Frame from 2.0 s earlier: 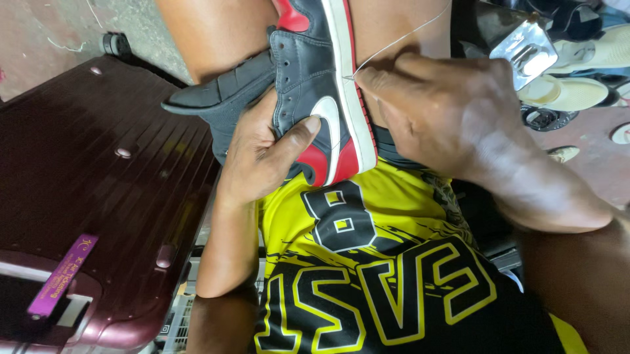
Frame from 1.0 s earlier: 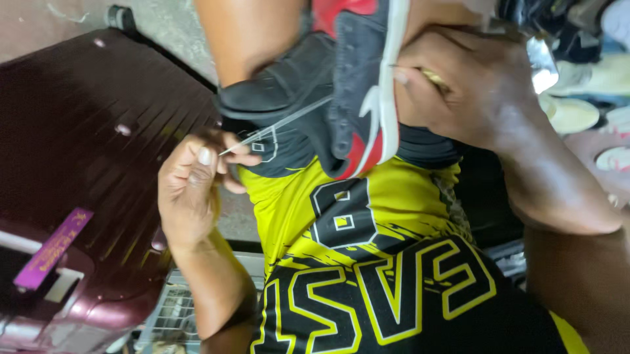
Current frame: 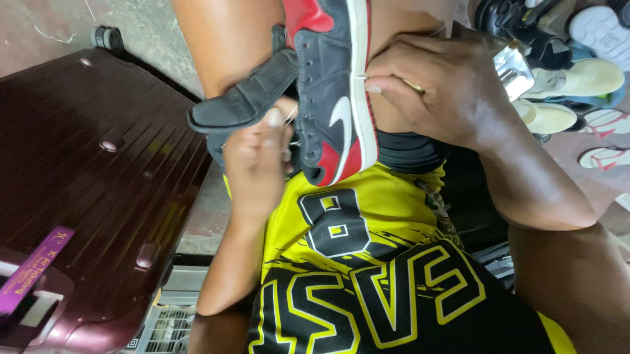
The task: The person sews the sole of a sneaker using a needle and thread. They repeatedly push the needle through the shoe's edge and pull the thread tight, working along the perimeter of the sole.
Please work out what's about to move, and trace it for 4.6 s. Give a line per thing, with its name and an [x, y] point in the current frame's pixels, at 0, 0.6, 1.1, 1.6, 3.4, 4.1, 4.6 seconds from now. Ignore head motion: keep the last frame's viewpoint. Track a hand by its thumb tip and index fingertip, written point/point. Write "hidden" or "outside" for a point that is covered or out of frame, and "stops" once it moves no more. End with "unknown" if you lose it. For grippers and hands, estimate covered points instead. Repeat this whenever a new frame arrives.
black, red and white sneaker: [330, 81] [326, 85] [332, 79] [335, 81] [329, 44] [321, 37] [331, 87]
sewing awl with brass-colored handle: [402, 83] [363, 81] [371, 76] hidden hidden hidden [399, 104]
white sewing thread: [291, 116] [426, 28] [379, 62] [398, 62] [425, 88] [396, 85] [376, 83]
left hand: [277, 120]/[296, 117] [317, 117]/[315, 76] [314, 107]/[314, 75] [302, 118]/[306, 100] [389, 134]/[387, 34] [356, 144]/[374, 82] [311, 134]/[297, 145]
right hand: [372, 79]/[381, 80] [360, 84]/[374, 78] [364, 88]/[403, 78] [455, 60]/[489, 58] [540, 44]/[547, 31] [424, 96]/[412, 65] [346, 142]/[379, 70]

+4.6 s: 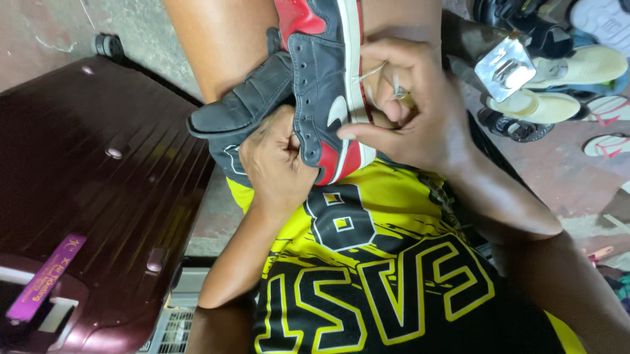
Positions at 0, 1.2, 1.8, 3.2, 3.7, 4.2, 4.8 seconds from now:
black, red and white sneaker: [327, 79] [319, 83] [322, 79] [324, 77] [292, 88] [295, 91] [319, 73]
sewing awl with brass-colored handle: [398, 92] hidden [422, 91] hidden hidden [339, 86] [358, 65]
white sewing thread: [372, 72] [374, 71] [389, 71] hidden [386, 21] stops
left hand: [310, 129]/[296, 141] [316, 119]/[307, 107] [317, 119]/[303, 86] [302, 130]/[299, 92] [268, 128]/[277, 77] [285, 127]/[292, 80] [315, 109]/[320, 68]
right hand: [345, 135]/[375, 58] [365, 133]/[378, 53] [428, 54]/[418, 72] [396, 22]/[392, 52] [440, 70]/[424, 53] [356, 92]/[341, 74] [374, 71]/[363, 59]

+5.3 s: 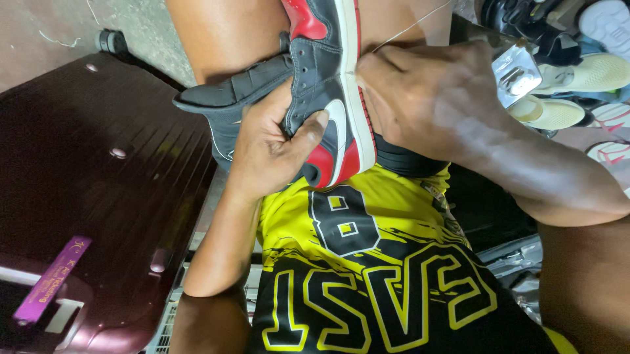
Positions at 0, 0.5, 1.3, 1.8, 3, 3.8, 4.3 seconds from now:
black, red and white sneaker: [325, 81] [337, 83] [347, 78] [334, 82] [337, 82] [347, 90] [357, 28]
sewing awl with brass-colored handle: [384, 84] [399, 87] [420, 81] [403, 81] hidden hidden hidden
white sewing thread: [404, 31] [273, 136] [301, 131] hidden [409, 29] [401, 65] [406, 99]
left hand: [322, 114]/[330, 75] [230, 148]/[251, 159] [292, 144]/[285, 139] [298, 97]/[319, 85] [328, 106]/[323, 85] [360, 161]/[348, 148] [386, 92]/[393, 76]
right hand: [363, 84]/[370, 74] [376, 78]/[385, 80] [392, 73]/[398, 74] [376, 84]/[383, 80] [363, 88]/[391, 80] [456, 75]/[511, 87] [403, 125]/[417, 92]

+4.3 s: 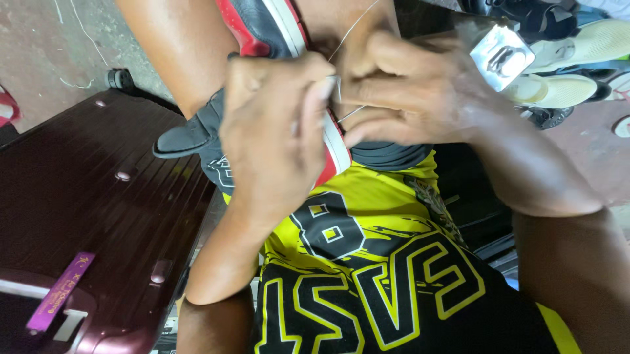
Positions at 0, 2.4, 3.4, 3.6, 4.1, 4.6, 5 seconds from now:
black, red and white sneaker: [274, 34] [241, 44] [288, 88] [285, 86] [290, 89] [283, 95] [285, 94]
sewing awl with brass-colored handle: hidden hidden [361, 93] [350, 84] [349, 86] [360, 97] [395, 78]
white sewing thread: [343, 93] [341, 68] [317, 97] [238, 139] [232, 142] [320, 81] [316, 87]
left hand: [320, 89]/[319, 74] [338, 137]/[272, 43] [266, 135]/[244, 173] [218, 159]/[211, 201] [216, 166]/[217, 167] [282, 125]/[265, 136] [259, 141]/[253, 121]
right hand: [358, 120]/[364, 87] [522, 4]/outside [316, 124]/[326, 37] [301, 118]/[312, 43] [308, 122]/[318, 37] [334, 136]/[347, 55] [349, 81]/[362, 87]

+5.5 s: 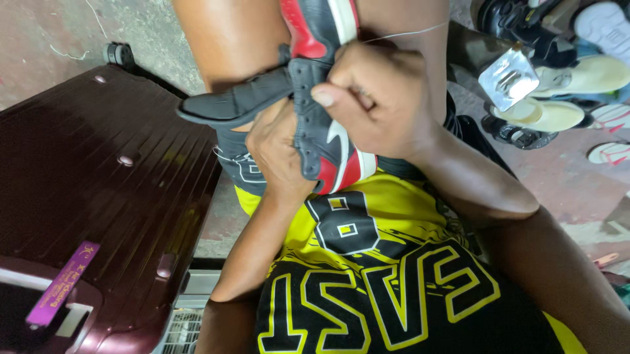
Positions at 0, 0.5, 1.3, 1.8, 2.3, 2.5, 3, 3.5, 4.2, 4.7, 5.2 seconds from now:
black, red and white sneaker: [315, 79] [334, 86] [321, 91] [321, 92] [326, 86] [323, 84] [325, 87] [347, 80] [340, 87] [323, 92] [332, 92]
sewing awl with brass-colored handle: hidden hidden [438, 106] [370, 84] [362, 74] [357, 73] [388, 71] [419, 69] [423, 77] [374, 77] [375, 80]
white sewing thread: [399, 34] [405, 36] [414, 39] [414, 39] [414, 39] [414, 39] [352, 79] [293, 117] [299, 138] [366, 81] [434, 24]
left hand: [321, 119]/[310, 116] [292, 140]/[289, 147] [311, 130]/[319, 84] [310, 129]/[317, 84] [320, 129]/[325, 90] [316, 127]/[324, 91] [299, 135]/[306, 116] [233, 172]/[223, 163] [282, 127]/[303, 121] [303, 101]/[318, 95] [322, 117]/[326, 111]
right hand: [324, 87]/[350, 96] [366, 58]/[380, 81] [414, 89]/[409, 72] [386, 93]/[374, 76] [380, 83]/[371, 74] [375, 76]/[376, 73] [365, 79]/[378, 72] [391, 64]/[399, 66] [387, 77]/[392, 72] [374, 90]/[380, 77] [377, 83]/[394, 71]

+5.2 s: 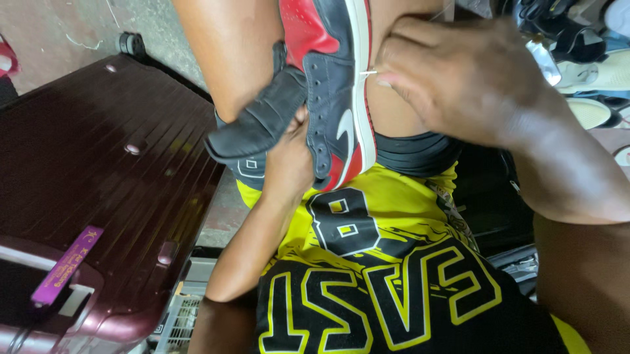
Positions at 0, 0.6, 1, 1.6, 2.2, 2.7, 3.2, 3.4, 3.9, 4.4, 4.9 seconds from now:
black, red and white sneaker: [335, 85] [341, 77] [337, 81] [332, 25] [314, 46] [312, 44] [309, 46] [309, 42] [337, 80] stops
sewing awl with brass-colored handle: [374, 73] [386, 62] hidden hidden [438, 99] hidden hidden hidden [455, 89] [423, 76] [416, 80]
white sewing thread: [438, 14] [385, 52] [419, 40] [422, 42] [416, 107] [397, 87] [400, 72] [387, 117] [397, 79] [363, 91] [363, 96]
left hand: [324, 110]/[328, 104] [322, 99]/[333, 114] [303, 140]/[300, 119] [404, 80]/[404, 73] [399, 130]/[384, 53] [395, 138]/[366, 54] [398, 133]/[362, 37] [385, 128]/[365, 47] [309, 140]/[300, 122] [226, 150]/[233, 178] [249, 152]/[243, 146]
right hand: [376, 76]/[395, 63] [375, 80]/[426, 60] [501, 37]/[534, 27] [412, 121]/[452, 91] [401, 97]/[413, 91] unknown

